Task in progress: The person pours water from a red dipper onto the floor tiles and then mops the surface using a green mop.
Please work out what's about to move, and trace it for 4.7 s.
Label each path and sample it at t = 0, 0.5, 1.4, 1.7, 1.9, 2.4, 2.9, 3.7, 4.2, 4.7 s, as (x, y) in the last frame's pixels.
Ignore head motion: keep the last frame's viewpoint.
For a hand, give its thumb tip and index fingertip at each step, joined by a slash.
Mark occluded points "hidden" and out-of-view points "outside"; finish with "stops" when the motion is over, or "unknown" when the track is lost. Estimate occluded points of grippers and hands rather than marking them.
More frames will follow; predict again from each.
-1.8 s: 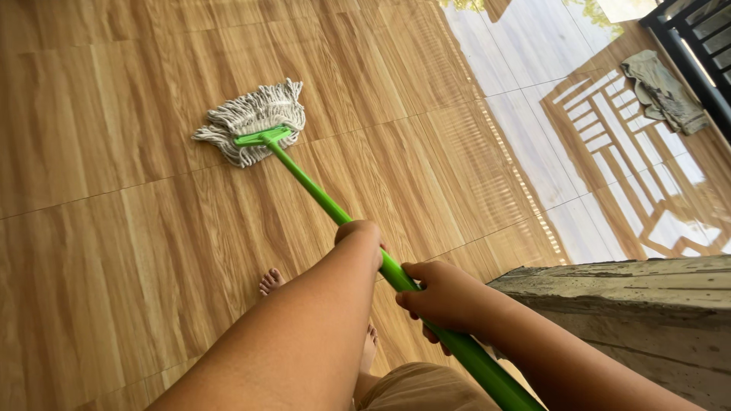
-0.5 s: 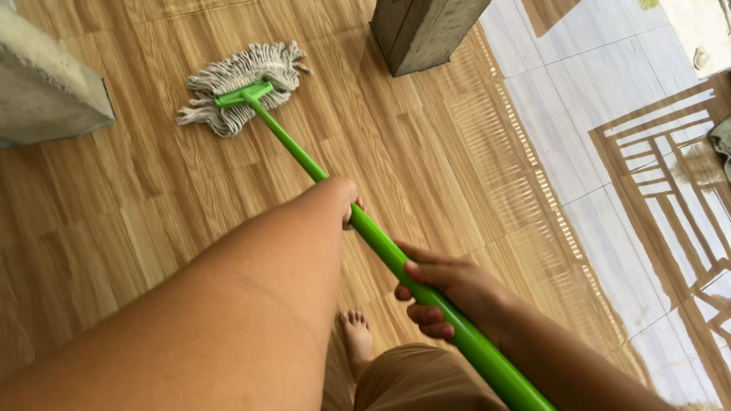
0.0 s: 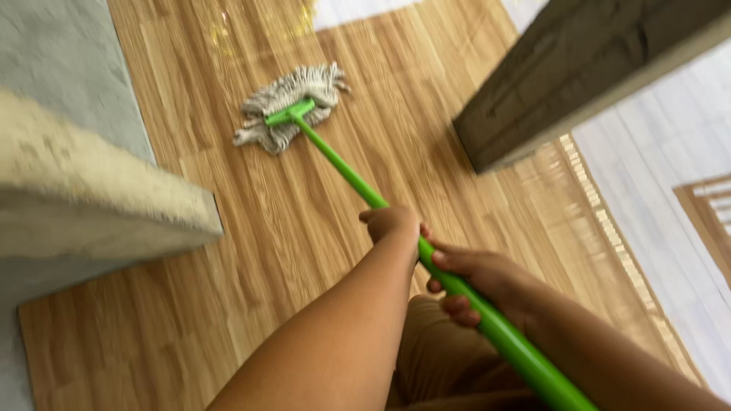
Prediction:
green-handled string mop: (352, 178) (302, 20) outside outside outside outside outside outside outside outside
left hand: (400, 209)/(392, 220) (343, 76)/(332, 87) outside outside outside outside outside outside (299, 11)/(296, 30) outside
right hand: (440, 252)/(421, 238) (368, 41)/(355, 46) outside outside outside outside outside outside outside outside

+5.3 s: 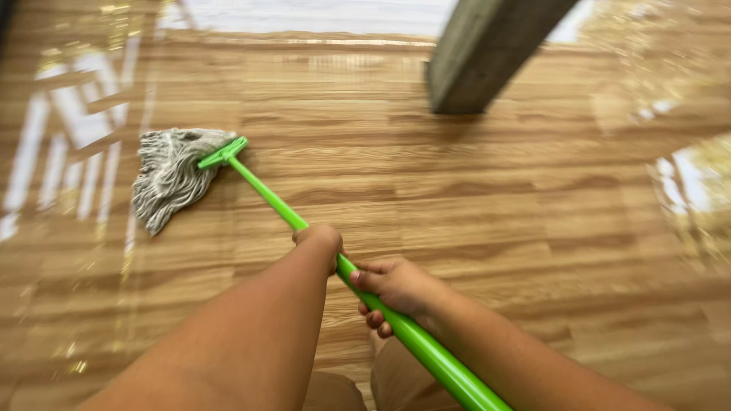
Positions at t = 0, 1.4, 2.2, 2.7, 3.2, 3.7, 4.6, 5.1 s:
green-handled string mop: (284, 211) (81, 312) (245, 109) (26, 159) outside (174, 41) (172, 21) outside
left hand: (306, 229)/(321, 239) (179, 305)/(178, 308) (303, 132)/(290, 129) (114, 177)/(107, 174) (46, 223)/(70, 222) (215, 82)/(236, 96) (201, 59)/(235, 81) (4, 131)/(67, 145)
right hand: (351, 279)/(340, 276) (160, 375)/(158, 343) (291, 152)/(294, 159) (73, 195)/(82, 200) (25, 232)/(33, 235) (204, 86)/(204, 93) (183, 61)/(187, 69) (7, 142)/(17, 147)

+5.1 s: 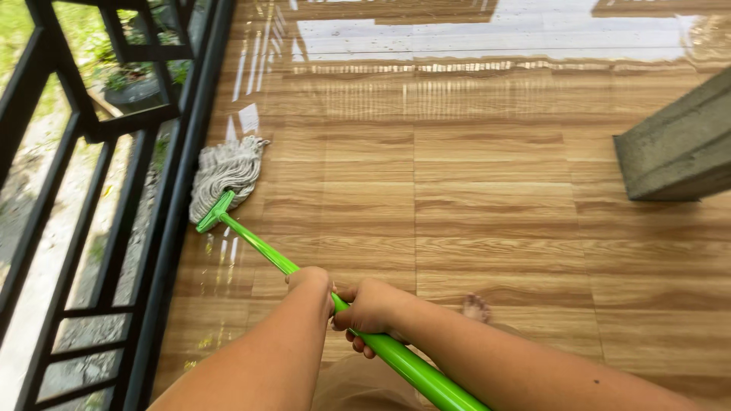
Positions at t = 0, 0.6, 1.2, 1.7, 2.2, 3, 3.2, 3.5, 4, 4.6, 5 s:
green-handled string mop: (274, 256) (569, 188) (505, 142) (314, 178) (311, 134) outside outside outside (357, 40) (314, 14) (317, 9)
left hand: (281, 268)/(319, 273) (548, 217)/(570, 248) (509, 170)/(517, 185) (357, 195)/(341, 203) (341, 160)/(353, 171) (581, 36)/(571, 50) (624, 34)/(618, 49) (567, 6)/(566, 10) (385, 80)/(389, 85) (348, 49)/(350, 64) (349, 42)/(346, 61)
right hand: (338, 326)/(333, 320) (616, 290)/(607, 288) (565, 208)/(563, 212) (397, 211)/(390, 212) (388, 149)/(385, 154) (605, 13)/(599, 20) (643, 10)/(638, 18) outside (422, 39)/(419, 51) (379, 10)/(373, 22) outside/(381, 10)

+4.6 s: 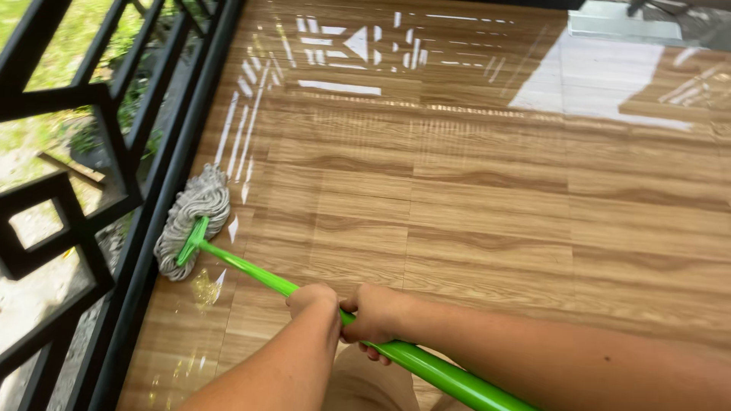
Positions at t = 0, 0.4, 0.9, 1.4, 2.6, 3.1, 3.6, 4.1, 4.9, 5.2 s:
green-handled string mop: (267, 279) (271, 272) (360, 210) (622, 246) outside outside outside outside outside outside
left hand: (314, 296)/(315, 305) (315, 289)/(311, 300) (383, 237)/(376, 245) (610, 281)/(594, 283) outside outside outside outside outside outside
right hand: (343, 338)/(337, 326) (358, 328)/(349, 318) (421, 280)/(419, 283) (642, 343)/(634, 342) outside outside outside outside outside outside

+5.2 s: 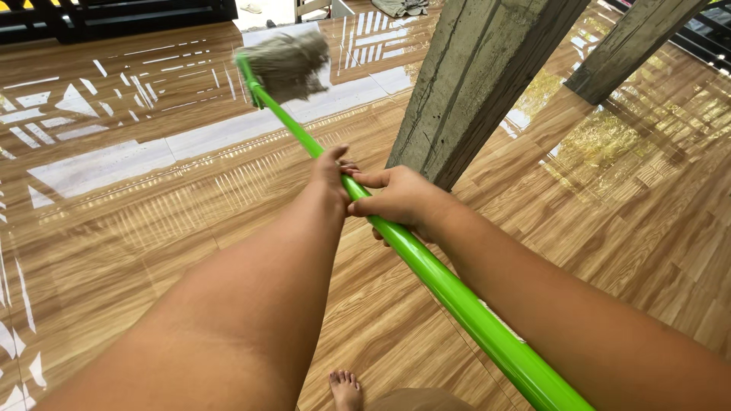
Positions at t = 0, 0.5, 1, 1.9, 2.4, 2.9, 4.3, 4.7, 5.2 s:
green-handled string mop: (308, 143) (267, 286) (274, 285) (89, 312) (67, 242) (202, 100) (101, 156) (65, 155) (73, 118)
left hand: (347, 148)/(346, 162) (314, 291)/(327, 312) (325, 302)/(324, 308) (165, 305)/(163, 308) (146, 254)/(142, 252) (244, 140)/(242, 136) (148, 168)/(153, 165) (129, 157)/(134, 151) (117, 119)/(126, 113)
right hand: (354, 214)/(351, 195) (351, 373)/(326, 318) (340, 383)/(335, 363) (186, 323)/(182, 319) (159, 232)/(152, 235) (252, 116)/(248, 119) (183, 135)/(176, 146) (151, 104)/(134, 122) (147, 61)/(120, 77)

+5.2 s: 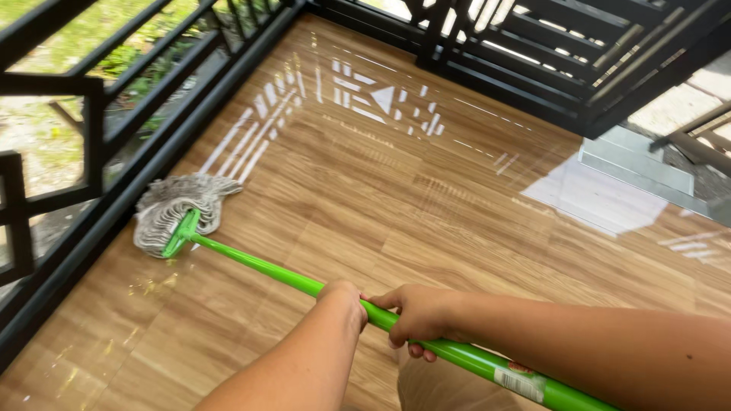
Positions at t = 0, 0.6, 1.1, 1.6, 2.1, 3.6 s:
green-handled string mop: (292, 280) (458, 174) (514, 182) (358, 104) (286, 86) (354, 16)
left hand: (343, 260)/(354, 265) (463, 217)/(473, 226) (529, 238)/(531, 242) (389, 147)/(391, 154) (321, 133)/(324, 141) (377, 60)/(374, 63)
right hand: (395, 344)/(361, 301) (504, 259)/(496, 230) (522, 253)/(520, 244) (361, 155)/(366, 147) (296, 137)/(308, 128) (384, 44)/(378, 42)

